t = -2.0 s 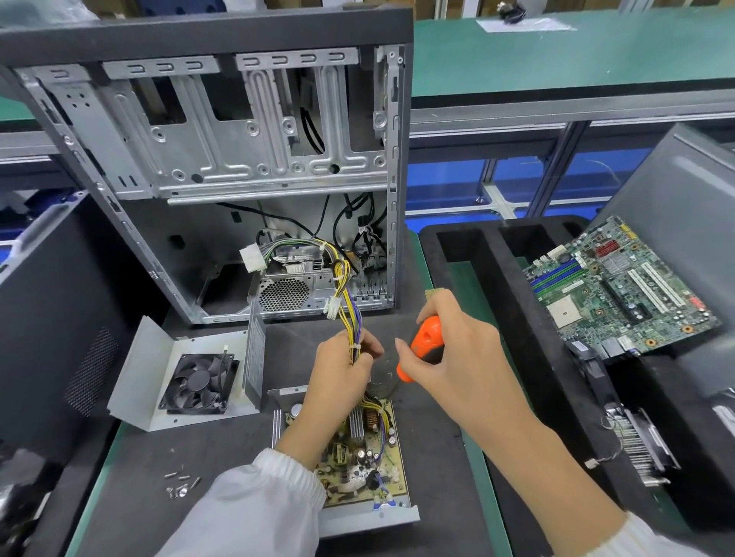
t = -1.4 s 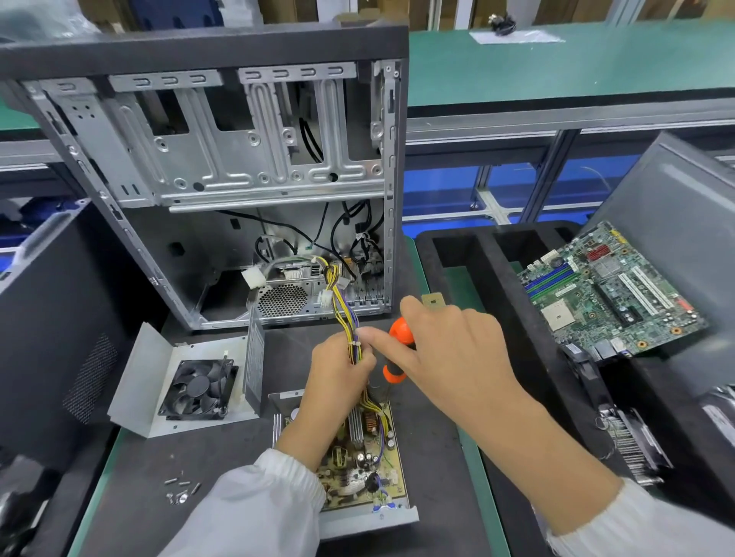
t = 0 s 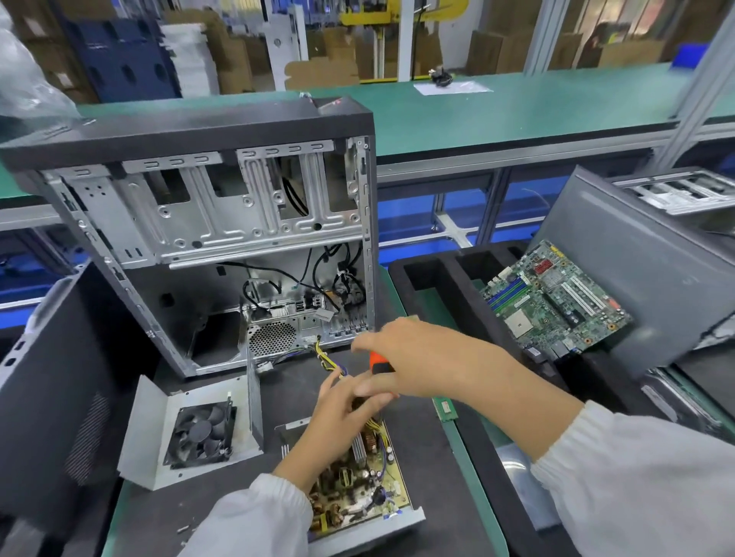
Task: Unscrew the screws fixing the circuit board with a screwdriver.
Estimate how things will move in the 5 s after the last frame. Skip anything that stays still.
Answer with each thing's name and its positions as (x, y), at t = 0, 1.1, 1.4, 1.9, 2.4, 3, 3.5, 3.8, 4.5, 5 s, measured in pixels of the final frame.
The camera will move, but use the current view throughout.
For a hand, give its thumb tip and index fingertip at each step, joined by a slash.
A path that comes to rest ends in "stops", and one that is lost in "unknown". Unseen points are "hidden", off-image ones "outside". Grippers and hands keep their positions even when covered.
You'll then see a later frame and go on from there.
orange and black screwdriver: (379, 365) (381, 383) (385, 379) (387, 389) (384, 385) (383, 382) (387, 383) (384, 389) (382, 388) (373, 367)
yellow and black power supply wire bundle: (335, 368) (359, 373) (357, 370) stops
right hand: (358, 377)/(366, 354) (386, 363)/(373, 345) (387, 383)/(364, 362) (381, 365)/(371, 350) (349, 366)/(380, 343) (357, 361)/(368, 332) (390, 365)/(362, 356) (361, 356)/(373, 337) (351, 364)/(375, 340) (353, 379)/(359, 338)

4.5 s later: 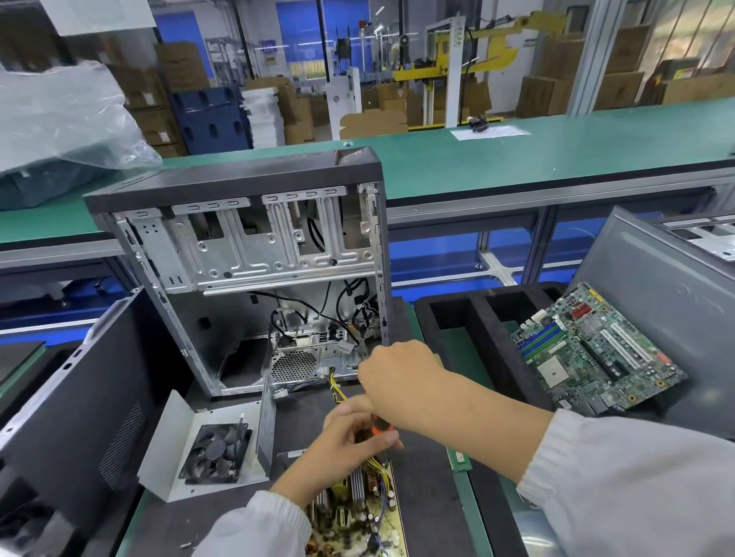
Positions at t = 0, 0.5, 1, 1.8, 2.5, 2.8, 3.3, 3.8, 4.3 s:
orange and black screwdriver: (379, 424) (371, 401) (375, 414) (376, 419) (377, 428) (380, 417) (401, 372) (410, 340) (425, 396)
yellow and black power supply wire bundle: (340, 394) (343, 398) (343, 398) (341, 396) (343, 401) (344, 399) (343, 399) (343, 421) (343, 421)
left hand: (398, 428)/(401, 434) (397, 431)/(403, 440) (402, 425)/(404, 438) (394, 428)/(401, 431) (403, 430)/(410, 437) (407, 434)/(407, 436) (401, 453)/(400, 404) (380, 421)/(395, 428) (349, 452)/(370, 444)
right hand: (349, 396)/(377, 374) (349, 412)/(361, 371) (393, 412)/(361, 398) (351, 401)/(371, 368) (376, 402)/(363, 386) (395, 410)/(364, 401) (408, 360)/(384, 359) (405, 336)/(396, 330) (415, 402)/(411, 391)

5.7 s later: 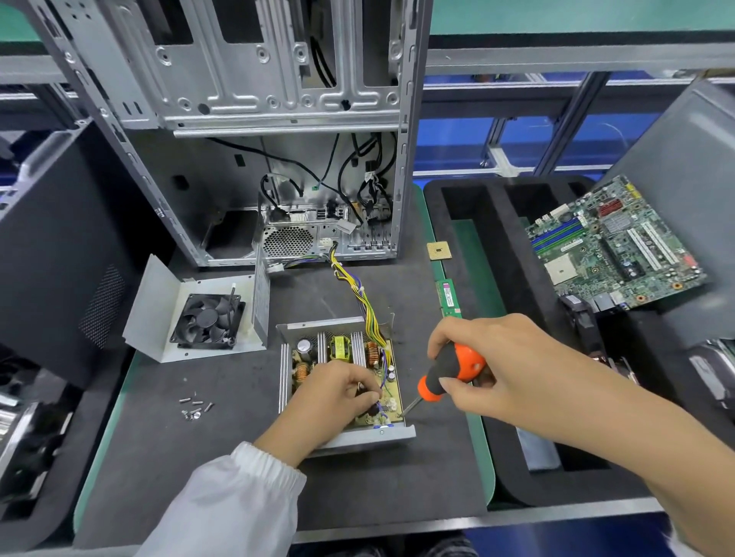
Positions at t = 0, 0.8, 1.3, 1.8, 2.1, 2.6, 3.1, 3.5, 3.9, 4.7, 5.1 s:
orange and black screwdriver: (447, 370) (416, 392) (418, 380) (409, 386) (412, 374) (415, 376) (411, 382) (407, 391) (403, 367) (403, 389) (405, 355)
left hand: (376, 391)/(380, 402) (389, 382)/(399, 388) (408, 386)/(393, 403) (425, 391)/(428, 386) (423, 398)/(398, 401) (420, 393)/(376, 400) (421, 394)/(379, 400) (423, 392)/(413, 403) (420, 394)/(404, 405) (421, 391)/(412, 399) (417, 387)/(407, 394)
right hand: (433, 381)/(431, 363) (384, 358)/(450, 351) (430, 368)/(383, 372) (385, 350)/(402, 336) (418, 386)/(375, 368) (425, 371)/(385, 356) (414, 360)/(386, 345) (388, 340)/(408, 343) (378, 386)/(384, 337) (380, 337)/(412, 344) (384, 379)/(407, 336)

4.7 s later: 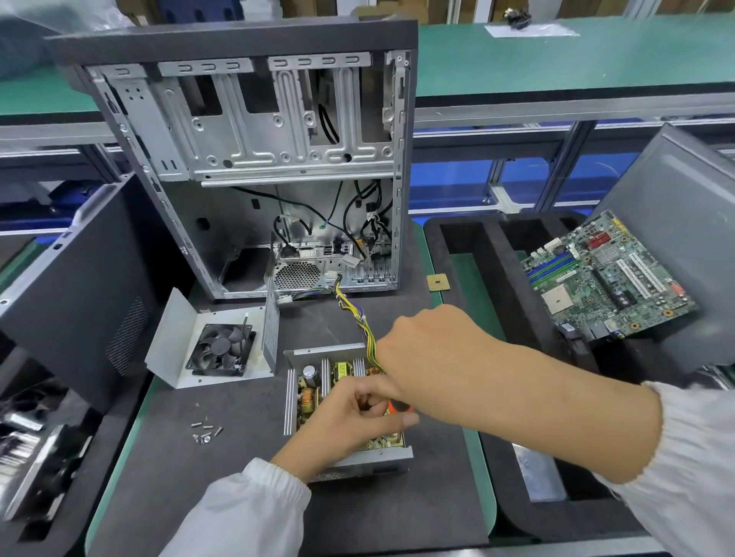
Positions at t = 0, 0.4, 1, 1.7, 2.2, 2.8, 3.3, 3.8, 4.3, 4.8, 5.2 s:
orange and black screwdriver: (396, 405) (397, 374) (392, 373) (399, 404) (398, 392) (397, 403) (403, 400) (402, 400) (395, 399) (399, 392) (411, 373)
left hand: (416, 412)/(407, 417) (412, 408)/(403, 414) (413, 412)/(393, 422) (413, 414)/(406, 422) (414, 411)/(403, 422) (416, 411)/(402, 405) (415, 410)/(408, 398) (414, 409)/(413, 398) (414, 411)/(411, 415) (411, 416)/(388, 413) (372, 380)/(390, 383)
right hand: (376, 358)/(404, 364) (378, 396)/(400, 357) (369, 396)/(391, 352) (384, 371)/(393, 357) (385, 366)/(401, 362) (397, 364)/(405, 363) (372, 366)/(400, 353) (379, 358)/(391, 340) (384, 364)/(394, 344) (388, 378)/(391, 350) (386, 362)/(411, 344)

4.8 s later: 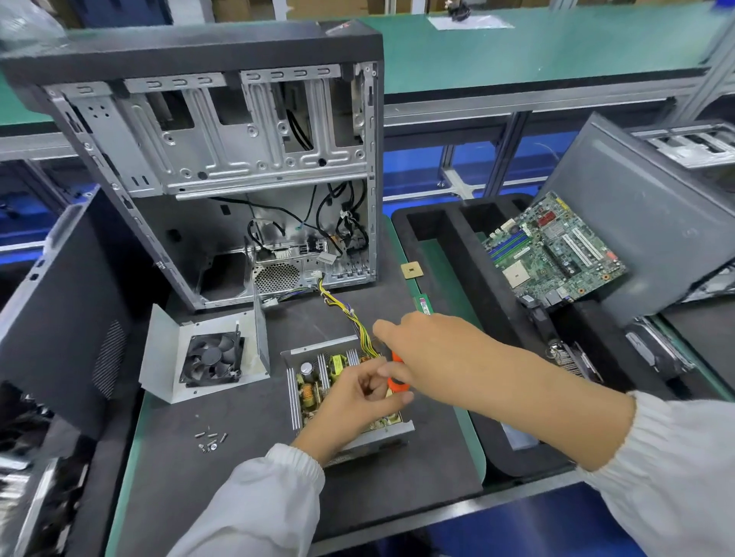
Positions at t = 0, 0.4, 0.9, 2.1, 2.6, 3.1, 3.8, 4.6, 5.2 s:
orange and black screwdriver: (399, 374) (410, 356) (431, 349) (438, 346) (416, 353) (418, 354) (414, 378) stops
left hand: (410, 394)/(388, 395) (369, 367)/(387, 368) (402, 407)/(406, 397) (394, 406)/(389, 398) (385, 393)/(391, 397) (383, 391)/(384, 399) (402, 396)/(415, 386) (411, 394)/(415, 392) (413, 394)/(415, 399)
right hand: (388, 363)/(387, 338) (387, 350)/(408, 331) (410, 342)/(422, 324) (418, 341)/(436, 324) (397, 354)/(411, 335) (399, 352)/(411, 335) (392, 360)/(428, 339) (414, 355)/(402, 336) (416, 361)/(403, 343)

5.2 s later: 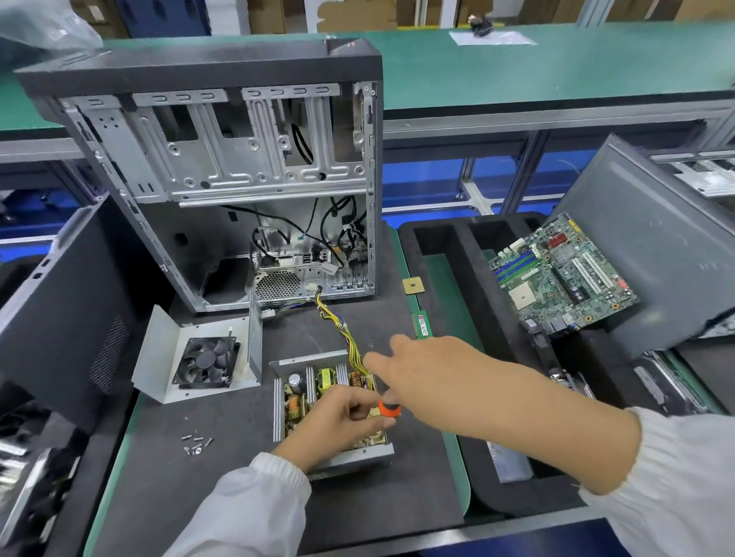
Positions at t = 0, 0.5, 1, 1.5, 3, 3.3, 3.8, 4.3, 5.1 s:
orange and black screwdriver: (389, 407) (390, 405) (399, 355) (326, 332) (259, 429) (238, 420) (225, 413) (212, 405) (231, 404)
left hand: (396, 417)/(396, 422) (397, 418)/(389, 423) (375, 420)/(376, 406) (286, 402)/(302, 415) (271, 441)/(271, 445) (270, 442)/(273, 443) (249, 426)/(246, 427) (267, 440)/(255, 408) (272, 440)/(263, 423)
right hand: (395, 385)/(385, 365) (389, 378)/(382, 357) (406, 351)/(387, 344) (328, 329)/(313, 320) (260, 450)/(288, 399) (273, 410)/(222, 427) (198, 418)/(177, 393) (179, 440)/(230, 391) (201, 413)/(233, 382)

